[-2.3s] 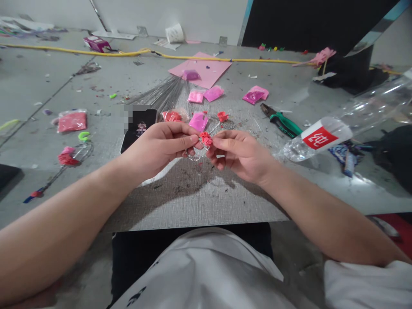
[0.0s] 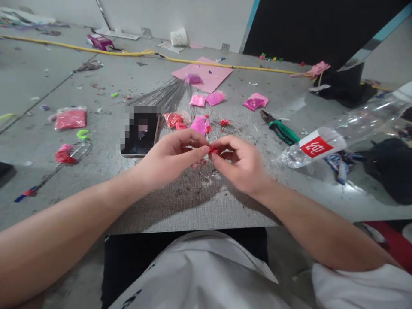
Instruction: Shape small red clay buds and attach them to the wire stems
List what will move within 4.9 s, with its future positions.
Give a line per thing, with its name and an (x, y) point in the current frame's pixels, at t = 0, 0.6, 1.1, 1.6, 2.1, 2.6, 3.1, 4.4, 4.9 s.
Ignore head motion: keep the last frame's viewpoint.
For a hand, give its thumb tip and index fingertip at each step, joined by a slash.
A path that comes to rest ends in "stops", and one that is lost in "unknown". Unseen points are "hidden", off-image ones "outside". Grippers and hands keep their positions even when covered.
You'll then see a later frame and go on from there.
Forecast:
looped wire stem with red clay flower: (210, 153) (209, 154) (209, 157) (211, 157) (208, 158) (207, 158) (205, 159) (203, 175) (207, 166)
left hand: (211, 150)/(209, 150) (212, 157)/(208, 151) (211, 157)/(208, 154) (210, 157)/(210, 150) (209, 157)/(208, 153) (207, 159)/(207, 151) (207, 159)/(205, 153) (191, 176)/(213, 167) (194, 154)/(198, 149)
right hand: (209, 156)/(211, 152) (209, 157)/(207, 154) (209, 158)/(208, 154) (216, 150)/(209, 149) (211, 156)/(208, 152) (211, 155)/(209, 152) (207, 158)/(209, 154) (215, 146)/(215, 147) (209, 162)/(213, 165)

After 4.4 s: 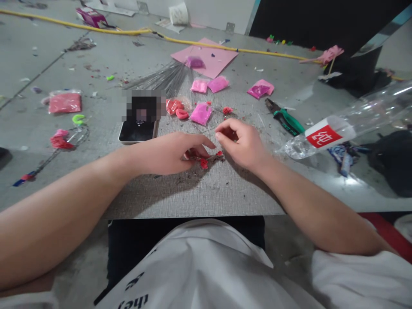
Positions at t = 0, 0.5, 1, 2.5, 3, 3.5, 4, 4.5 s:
looped wire stem with red clay flower: (204, 162) (207, 154) stops
lump of red clay: (182, 114) (182, 114) (179, 115) (209, 135) (207, 126) (207, 132) (200, 132) (205, 134)
left hand: (191, 165)/(214, 156) (194, 142)/(198, 138) (180, 122)/(181, 119) (210, 142)/(209, 134) (207, 135)/(207, 136) (209, 140)/(212, 143) (208, 138)/(210, 140) (209, 144)/(219, 136)
right hand: (217, 135)/(216, 135) (209, 151)/(214, 154) (210, 143)/(212, 142) (215, 140)/(203, 146) (208, 134)/(201, 125) (209, 137)/(204, 142) (204, 140)/(200, 137) (210, 132)/(210, 136)

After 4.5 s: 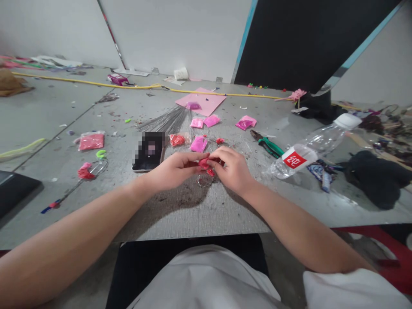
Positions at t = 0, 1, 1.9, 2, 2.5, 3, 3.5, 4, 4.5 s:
lump of red clay: (203, 163) (204, 163) (204, 163) (202, 164) (200, 162) (198, 156) (201, 154) (195, 154) (201, 156)
left hand: (207, 170)/(214, 163) (209, 173)/(213, 172) (205, 171)/(211, 171) (208, 172)/(208, 170) (199, 161)/(206, 165) (203, 160)/(200, 159) (202, 159)/(202, 170) (200, 160)/(199, 150) (201, 164)/(200, 167)
right hand: (208, 160)/(208, 163) (206, 164)/(204, 164) (204, 160)/(202, 159) (205, 160)/(202, 159) (201, 164)/(198, 157) (205, 162)/(192, 151) (205, 154)/(198, 157) (199, 168)/(187, 154) (203, 161)/(205, 171)

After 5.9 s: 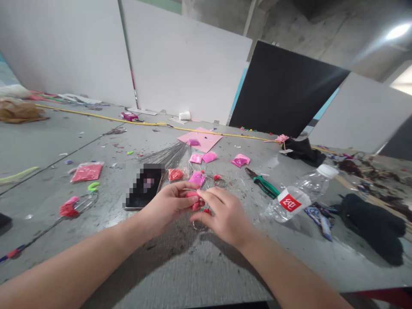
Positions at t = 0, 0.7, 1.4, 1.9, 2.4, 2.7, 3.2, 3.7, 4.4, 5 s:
looped wire stem with red clay flower: (200, 224) (200, 224) (200, 224) (200, 224) (200, 224) (211, 222) (196, 213) (197, 208) stops
lump of red clay: (195, 199) (200, 199) (200, 200) (183, 194) (186, 196) (186, 196) hidden hidden hidden hidden
left hand: (200, 198)/(199, 191) (207, 200)/(208, 196) (204, 198)/(202, 195) (187, 198)/(190, 197) (209, 240)/(207, 224) (205, 229)/(200, 223) (186, 215)/(199, 205) (187, 215)/(202, 198) (188, 216)/(202, 200) (187, 215)/(202, 203)
right hand: (193, 216)/(196, 195) (206, 199)/(204, 196) (220, 190)/(223, 197) (216, 197)/(217, 197) (214, 204)/(224, 202) (217, 204)/(213, 198) (185, 256)/(188, 256) (188, 238)/(197, 242) (192, 233)/(198, 233) (189, 239)/(197, 237)

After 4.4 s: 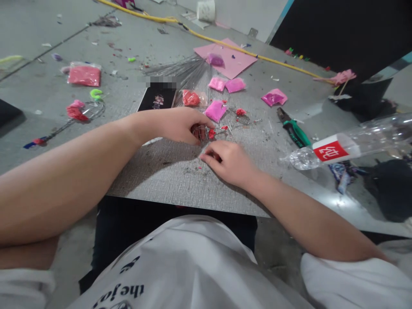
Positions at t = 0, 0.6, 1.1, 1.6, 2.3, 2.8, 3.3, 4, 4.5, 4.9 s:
looped wire stem with red clay flower: (210, 134) (210, 134) (225, 133) stops
lump of red clay: hidden hidden hidden hidden (214, 129) (215, 132) (190, 114) hidden hidden hidden
small red clay bud: hidden hidden hidden hidden hidden hidden (217, 146) (223, 139) (221, 139) (219, 143)
left hand: (198, 143)/(214, 132) (197, 142)/(214, 134) (207, 145)/(219, 131) unknown
right hand: (201, 158)/(206, 160) (198, 162)/(205, 162) (237, 134)/(225, 127) (228, 136)/(224, 134) (220, 140)/(220, 140) (222, 141)/(220, 143) (218, 147)/(217, 150) (225, 147)/(220, 142) (226, 147)/(218, 139) (219, 149)/(217, 145)

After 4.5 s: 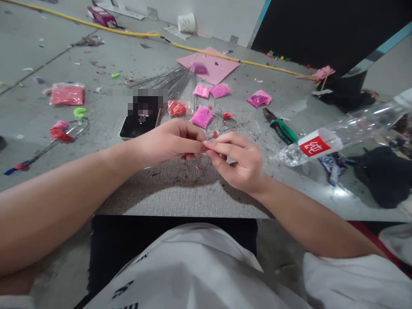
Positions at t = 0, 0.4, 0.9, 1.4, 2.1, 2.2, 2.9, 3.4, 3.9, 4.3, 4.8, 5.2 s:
small red clay bud: (205, 147) (205, 151) (211, 149) (204, 152) (205, 152) (202, 153) (203, 157) stops
left hand: (205, 152)/(204, 158) (205, 155)/(200, 157) (207, 150)/(203, 153) (204, 155)/(198, 159) (204, 156)/(196, 157) (202, 156)/(196, 158) (203, 164)/(198, 165) (204, 161)/(197, 164) (201, 163)/(196, 165) (203, 161)/(196, 162) (200, 163)/(195, 166) (200, 163)/(194, 163)
right hand: (210, 155)/(201, 148) (205, 157)/(203, 153) (211, 153)/(213, 153) (209, 159)/(203, 155) (212, 156)/(203, 154) (211, 157)/(201, 155) (210, 162)/(201, 158) (209, 162)/(202, 157) (208, 164)/(205, 161) (210, 163)/(204, 160) (208, 162)/(204, 163) (206, 162)/(206, 160)

